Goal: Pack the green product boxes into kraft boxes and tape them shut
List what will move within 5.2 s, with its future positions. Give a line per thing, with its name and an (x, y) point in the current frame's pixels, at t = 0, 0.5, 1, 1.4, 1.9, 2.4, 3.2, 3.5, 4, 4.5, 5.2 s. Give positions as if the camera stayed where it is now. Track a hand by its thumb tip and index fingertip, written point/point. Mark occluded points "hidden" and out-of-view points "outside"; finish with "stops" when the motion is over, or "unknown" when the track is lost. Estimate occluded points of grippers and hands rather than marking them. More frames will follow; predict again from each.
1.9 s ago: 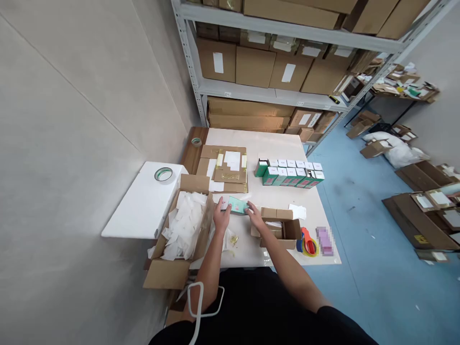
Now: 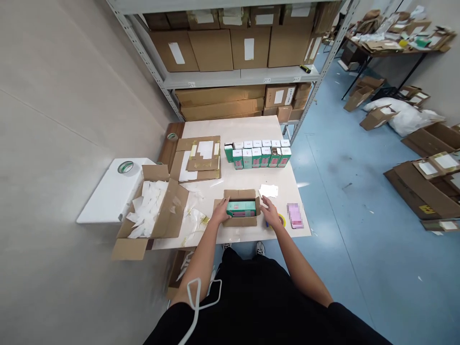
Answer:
green product box: (241, 207) (240, 210) (228, 220) (194, 242) (186, 242) (183, 244) (185, 245) (187, 244) (185, 246) (196, 235) (228, 215)
small kraft shipping box: (241, 209) (241, 210) (224, 222) (184, 244) (172, 246) (168, 249) (170, 251) (172, 250) (170, 252) (184, 239) (223, 212)
piece of white packing filler: hidden hidden hidden hidden hidden (144, 231) (148, 233) (143, 231) (141, 232) (164, 207) (229, 212)
left hand: (230, 217)/(230, 198) (234, 224)/(234, 222) (227, 233)/(227, 234) (198, 253)/(202, 252) (187, 259)/(190, 255) (184, 260)/(187, 256) (186, 261)/(190, 258) (187, 261)/(191, 257) (184, 263)/(188, 259) (195, 253)/(198, 250) (225, 227)/(227, 225)
right hand: (260, 205)/(261, 195) (257, 208)/(256, 196) (236, 219)/(232, 206) (191, 235)/(186, 224) (151, 234)/(148, 232) (145, 234)/(136, 232) (151, 233)/(144, 231) (149, 233)/(136, 228) (140, 235)/(138, 235) (162, 209)/(160, 205) (237, 212)/(233, 204)

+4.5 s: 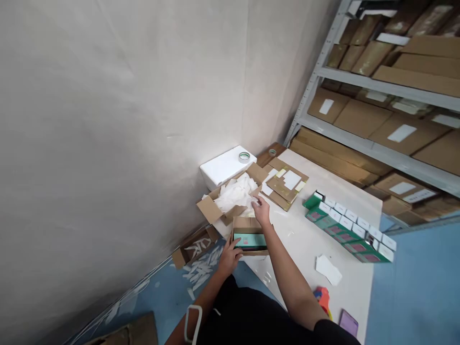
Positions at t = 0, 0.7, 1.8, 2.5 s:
green product box: (249, 241) (287, 253) (296, 248) (293, 245)
small kraft shipping box: (249, 238) (291, 249) (296, 247) (294, 247)
piece of white packing filler: (252, 200) (291, 252) (295, 247) (294, 248)
left hand: (240, 254)/(243, 255) (277, 260)/(279, 260) (274, 251)/(283, 235) (272, 245)/(281, 241)
right hand: (253, 202)/(252, 197) (301, 261)/(300, 249) (301, 273)/(316, 266) (300, 280)/(305, 265)

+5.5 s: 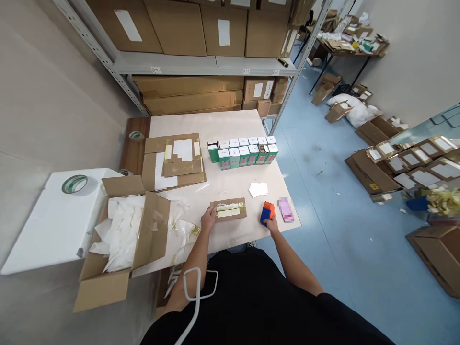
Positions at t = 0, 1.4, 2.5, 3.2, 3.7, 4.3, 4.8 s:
orange and blue tape dispenser: (267, 213) (234, 211) (235, 208) (227, 209) (228, 207) (231, 207) (247, 205)
left hand: (215, 208)/(211, 207) (230, 203)/(230, 203) (206, 201)/(208, 202) unknown
right hand: (263, 218)/(265, 217) (233, 218)/(234, 210) (237, 206)/(246, 209) (228, 207)/(238, 206) (231, 206)/(238, 205) (231, 207)/(239, 205) (246, 205)/(254, 202)

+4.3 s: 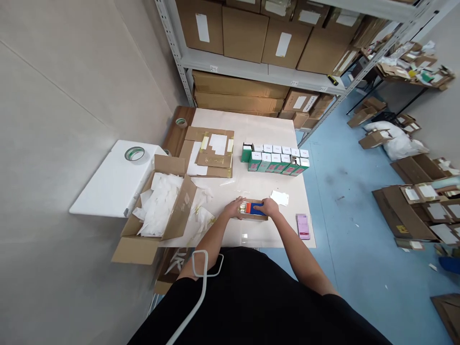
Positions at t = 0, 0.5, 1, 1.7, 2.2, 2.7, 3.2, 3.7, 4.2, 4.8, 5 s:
small kraft shipping box: (251, 210) (252, 210) (253, 210) (254, 209) (253, 210) (252, 208) (241, 208) (228, 207) (223, 209) (252, 213) (253, 211)
orange and blue tape dispenser: (254, 208) (270, 210) (285, 213) (279, 214) (276, 215) (276, 214) (267, 212) (242, 208) (231, 203) (259, 209) (260, 210)
right hand: (254, 208)/(261, 207) (269, 210)/(276, 209) (285, 212)/(292, 212) (279, 213)/(286, 214) (277, 212)/(283, 214) (277, 213)/(283, 216) (269, 212)/(273, 215) (244, 206)/(250, 210) (232, 202)/(240, 201) (257, 207)/(266, 204) (259, 209)/(269, 207)

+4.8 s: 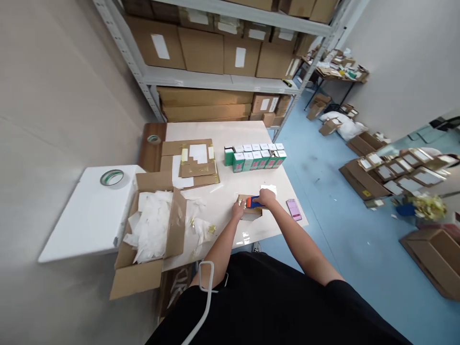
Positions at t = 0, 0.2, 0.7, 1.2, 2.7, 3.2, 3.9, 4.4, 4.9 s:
small kraft shipping box: (249, 208) (250, 206) (248, 206) (242, 207) (244, 208) (244, 208) (235, 208) (228, 207) (233, 206)
orange and blue tape dispenser: (254, 202) (256, 203) (277, 205) (266, 208) (257, 206) (274, 207) (255, 207) (235, 204) (233, 201)
left hand: (244, 198)/(243, 200) (244, 198)/(244, 201) (243, 198)/(242, 201) (236, 198)/(235, 199) (233, 203)/(229, 201) (233, 203)/(228, 201) unknown
right hand: (253, 201)/(260, 196) (255, 202)/(263, 198) (278, 204)/(284, 205) (268, 206)/(274, 208) (255, 205)/(263, 203) (274, 206)/(281, 206) (257, 205)/(263, 206) (235, 203)/(243, 203) (231, 202)/(238, 196)

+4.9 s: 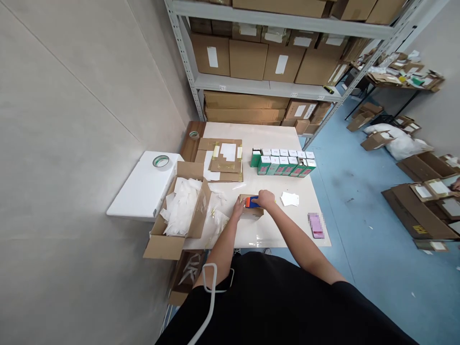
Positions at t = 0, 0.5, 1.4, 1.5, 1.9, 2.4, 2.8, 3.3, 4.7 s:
small kraft shipping box: (251, 206) (250, 205) (249, 204) (249, 204) (248, 204) (261, 195) stops
orange and blue tape dispenser: (252, 201) (283, 208) (292, 220) stops
left hand: (244, 198)/(243, 196) (244, 199)/(242, 196) (243, 198)/(241, 196) (243, 198)/(241, 197) (244, 197)/(241, 194) (248, 195)/(249, 194) (267, 196)/(264, 189) stops
right hand: (250, 201)/(258, 197) (283, 206)/(290, 206) (293, 225)/(297, 221) unknown

